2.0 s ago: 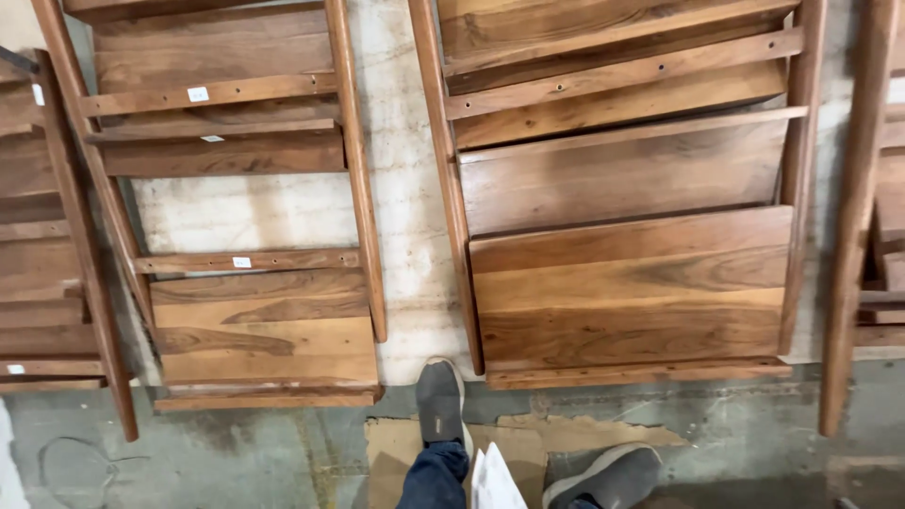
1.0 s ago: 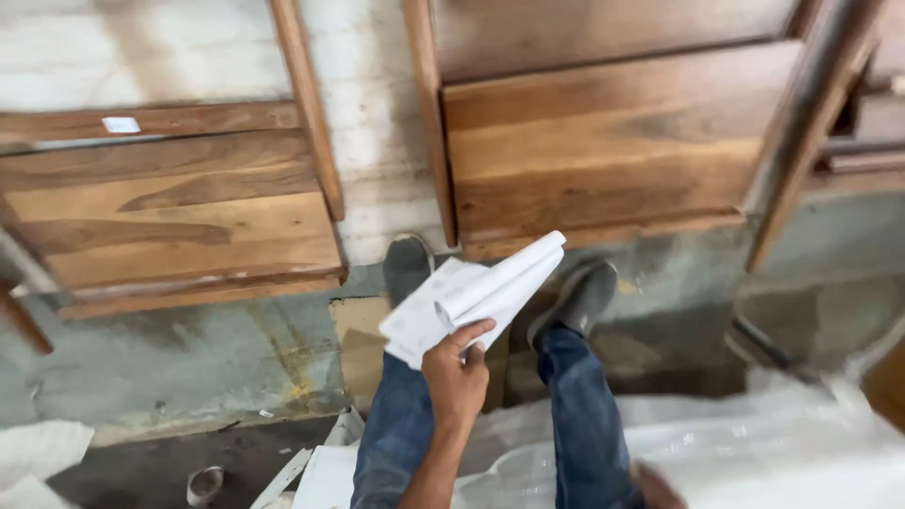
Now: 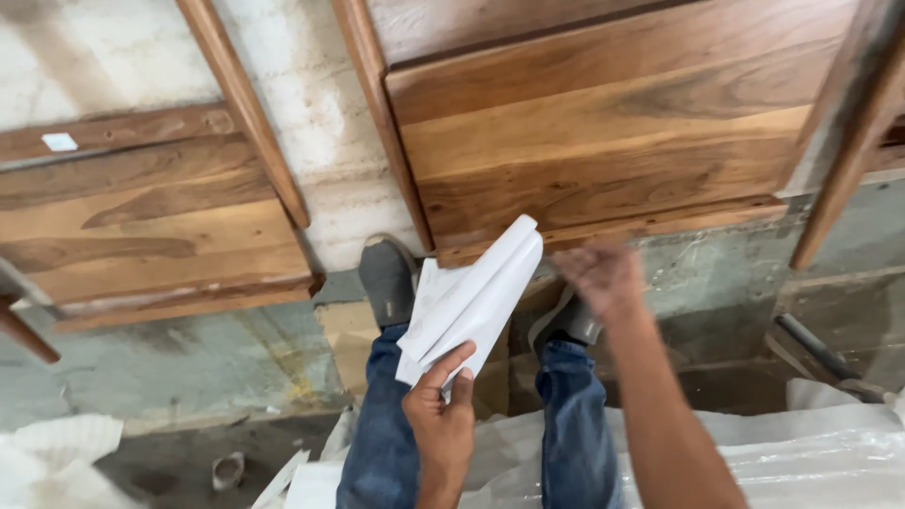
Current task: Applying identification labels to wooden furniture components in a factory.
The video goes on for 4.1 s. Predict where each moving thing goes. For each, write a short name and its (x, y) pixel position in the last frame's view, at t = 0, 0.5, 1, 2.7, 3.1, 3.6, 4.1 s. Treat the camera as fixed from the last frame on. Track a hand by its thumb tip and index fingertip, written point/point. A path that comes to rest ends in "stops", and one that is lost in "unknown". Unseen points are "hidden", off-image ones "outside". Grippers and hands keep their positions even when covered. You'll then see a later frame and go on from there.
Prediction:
curled white label sheets: (471, 300) (463, 287) (459, 276) (257, 291) (218, 303) (242, 299) (272, 282)
large wooden shelf panel: (601, 134) (601, 134) (612, 122) (588, 207) (563, 251) (549, 230) (559, 215)
left hand: (469, 371)/(467, 345) (464, 360)/(462, 335) (460, 352)/(456, 328) (283, 374)/(257, 353) (251, 384)/(219, 364) (268, 394)/(241, 374) (286, 383)/(262, 361)
right hand: (602, 243)/(604, 245) (587, 251)/(573, 251) (603, 223)/(610, 218) (758, 206)/(771, 165) (641, 210)/(646, 181) (609, 185)/(607, 145) (609, 180)/(601, 136)

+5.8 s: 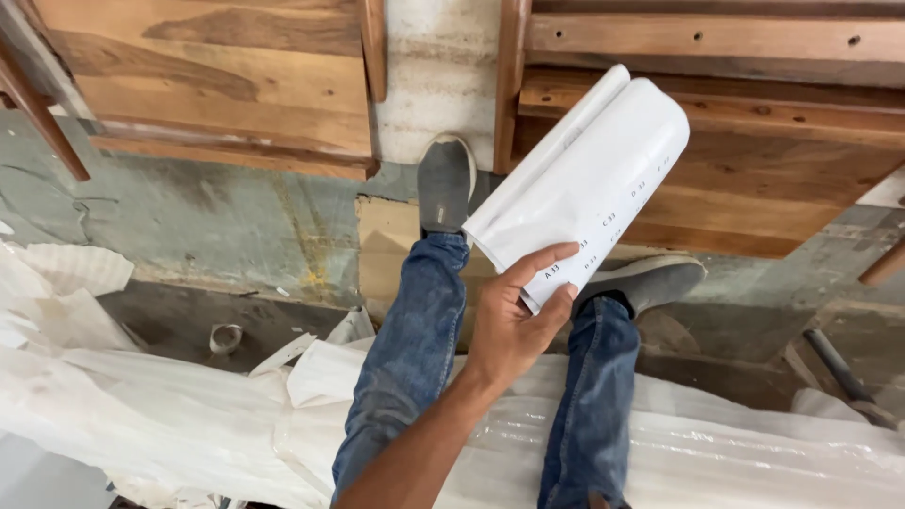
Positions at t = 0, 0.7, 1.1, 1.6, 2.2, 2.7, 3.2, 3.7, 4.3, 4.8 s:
curled white label sheets: (580, 184) (609, 241) (597, 246) (590, 245) (599, 259) (593, 276) (607, 272) (608, 265) (603, 258) (602, 260)
small white label sticker: hidden hidden hidden hidden hidden (728, 152) (722, 109) (720, 113) (704, 118) (704, 118)
left hand: (575, 294)/(579, 261) (579, 329)/(577, 283) (571, 323)/(583, 277) (571, 323)/(572, 263) (572, 331)/(577, 278) (580, 335)/(579, 283) (592, 340)/(595, 288) (593, 337)/(595, 283) (591, 328)/(590, 272) (586, 324)/(591, 270)

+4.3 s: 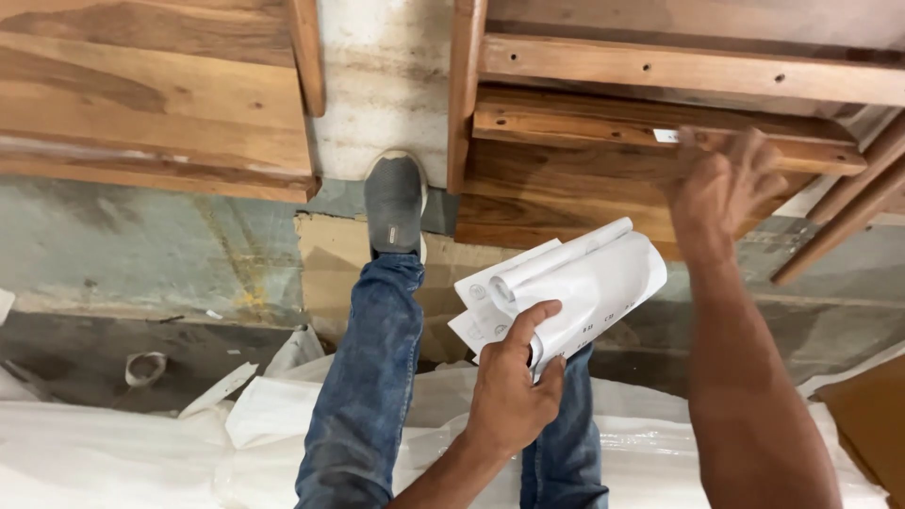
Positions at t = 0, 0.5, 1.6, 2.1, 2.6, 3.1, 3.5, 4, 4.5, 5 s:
curled white label sheets: (570, 290) (569, 292) outside outside (830, 95) (815, 170) (722, 123) (735, 126) outside outside
small white label sticker: hidden hidden hidden hidden hidden hidden outside (735, 95) (816, 51) outside
left hand: (562, 362)/(557, 304) (556, 358)/(559, 303) outside (704, 38)/outside (698, 222)/(897, 183) (678, 242)/(820, 200) (651, 203)/(701, 84) (647, 185)/(697, 66) (737, 149)/(764, 2) (715, 83)/outside
right hand: (679, 157)/(682, 155) (657, 164)/(650, 129) (637, 166)/(655, 114) (753, 163)/(769, 120) (757, 199)/(808, 157) (742, 237)/(802, 222) outside (731, 65)/(740, 61) (716, 5)/outside outside

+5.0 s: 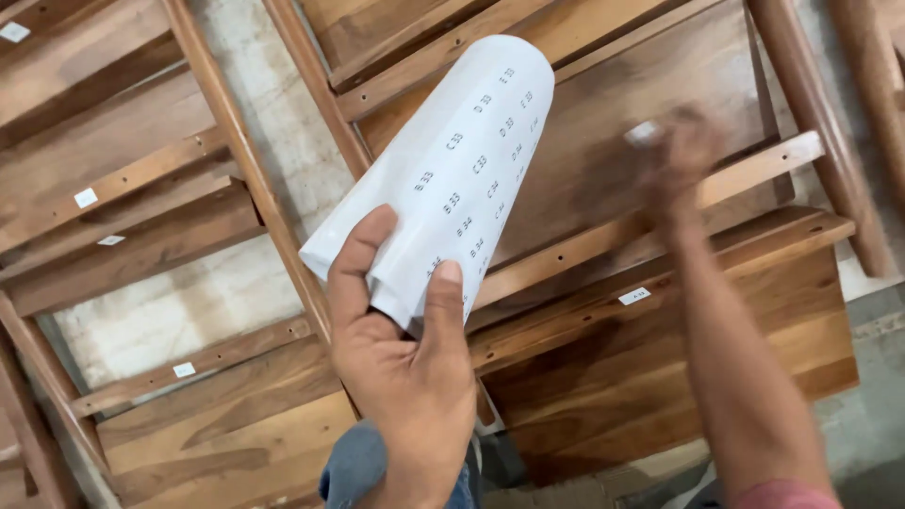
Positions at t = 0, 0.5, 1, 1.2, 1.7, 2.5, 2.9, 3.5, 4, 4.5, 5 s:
curled white label sheets: (445, 184) (424, 204) (401, 249) (401, 256) (380, 281) (380, 501) outside (337, 453) (293, 479) outside (55, 353)
small white label sticker: (642, 134) (612, 241) (606, 232) (606, 230) (612, 230) (630, 280) stops
left hand: (450, 271)/(391, 223) (444, 296)/(391, 239) (426, 337)/(368, 271) (430, 347)/(371, 284) (414, 377)/(348, 305) outside/(334, 500) outside outside outside outside (187, 457)/(34, 432)
right hand: (649, 132)/(662, 135) (618, 225)/(620, 227) (620, 211)/(621, 210) (628, 212)/(625, 209) (645, 254)/(611, 220) (617, 259)/(615, 212) (648, 237)/(640, 192) (565, 246)/(576, 222) (631, 240)/(607, 235) (627, 275)/(612, 249) (631, 277)/(616, 252)

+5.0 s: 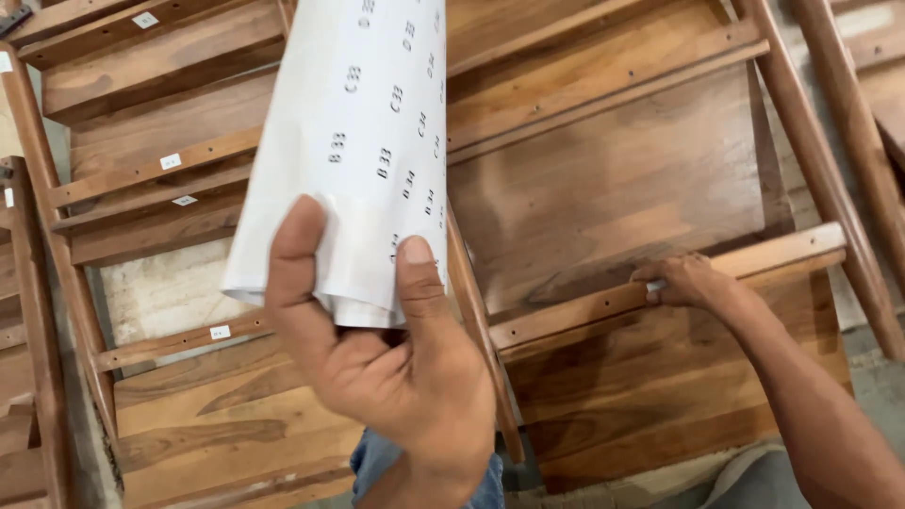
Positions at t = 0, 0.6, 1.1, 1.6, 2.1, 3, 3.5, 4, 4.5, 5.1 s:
curled white label sheets: (361, 156) (390, 95) (373, 98) (365, 103) (348, 105) (361, 107) (395, 105) (390, 93) (222, 213) (332, 204)
medium wooden shelf panel: (608, 191) (532, 111) (506, 119) (512, 150) (553, 174) (573, 185) (592, 168) (649, 120) (616, 292) (646, 259)
left hand: (414, 251)/(319, 215) (439, 163)/(394, 130) (419, 157)/(376, 127) (407, 163)/(365, 130) (394, 167)/(350, 137) (393, 169)/(340, 137) (424, 167)/(373, 130) (393, 200)/(318, 170) (263, 304)/(126, 294) (352, 287)/(219, 260)
right hand: (647, 300)/(634, 277) (591, 123)/(591, 108) (599, 121)/(594, 114) (577, 147)/(567, 140) (615, 133)/(612, 130) (601, 140)/(610, 134) (580, 140)/(573, 136) (653, 107)/(645, 75) (650, 247)/(643, 235) (646, 324)/(632, 312)

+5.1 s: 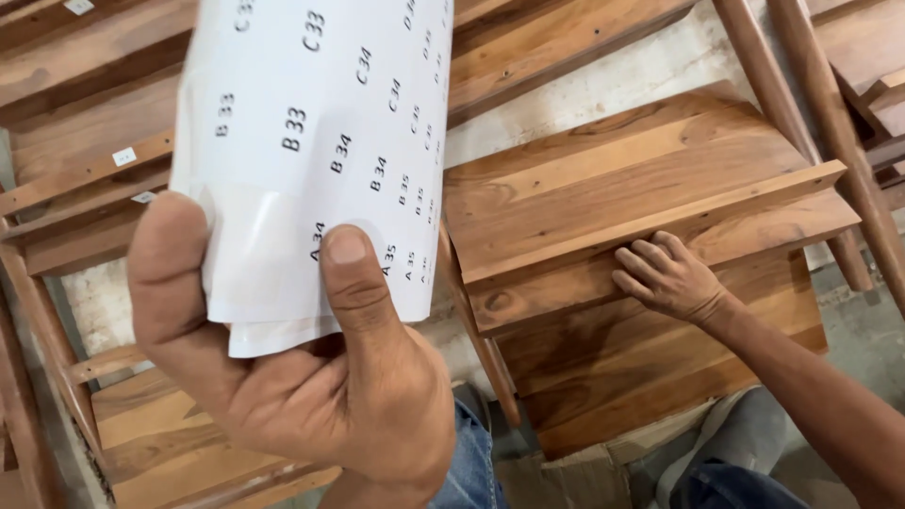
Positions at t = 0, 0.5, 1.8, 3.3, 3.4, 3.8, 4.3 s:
curled white label sheets: (311, 156) (392, 129) (441, 123) (452, 132) (512, 154) (691, 177) (877, 244)
medium wooden shelf panel: (636, 205) (653, 203) (691, 220) stops
left hand: (342, 244)/(191, 226) (409, 222)/(275, 206) (468, 236)/(319, 206) (463, 245)/(326, 183) (499, 246)/(374, 174) (636, 227)/(632, 155) (777, 284)/(816, 169)
right hand: (631, 281)/(617, 271) (644, 298)/(600, 266) (744, 147)/(807, 138) unknown

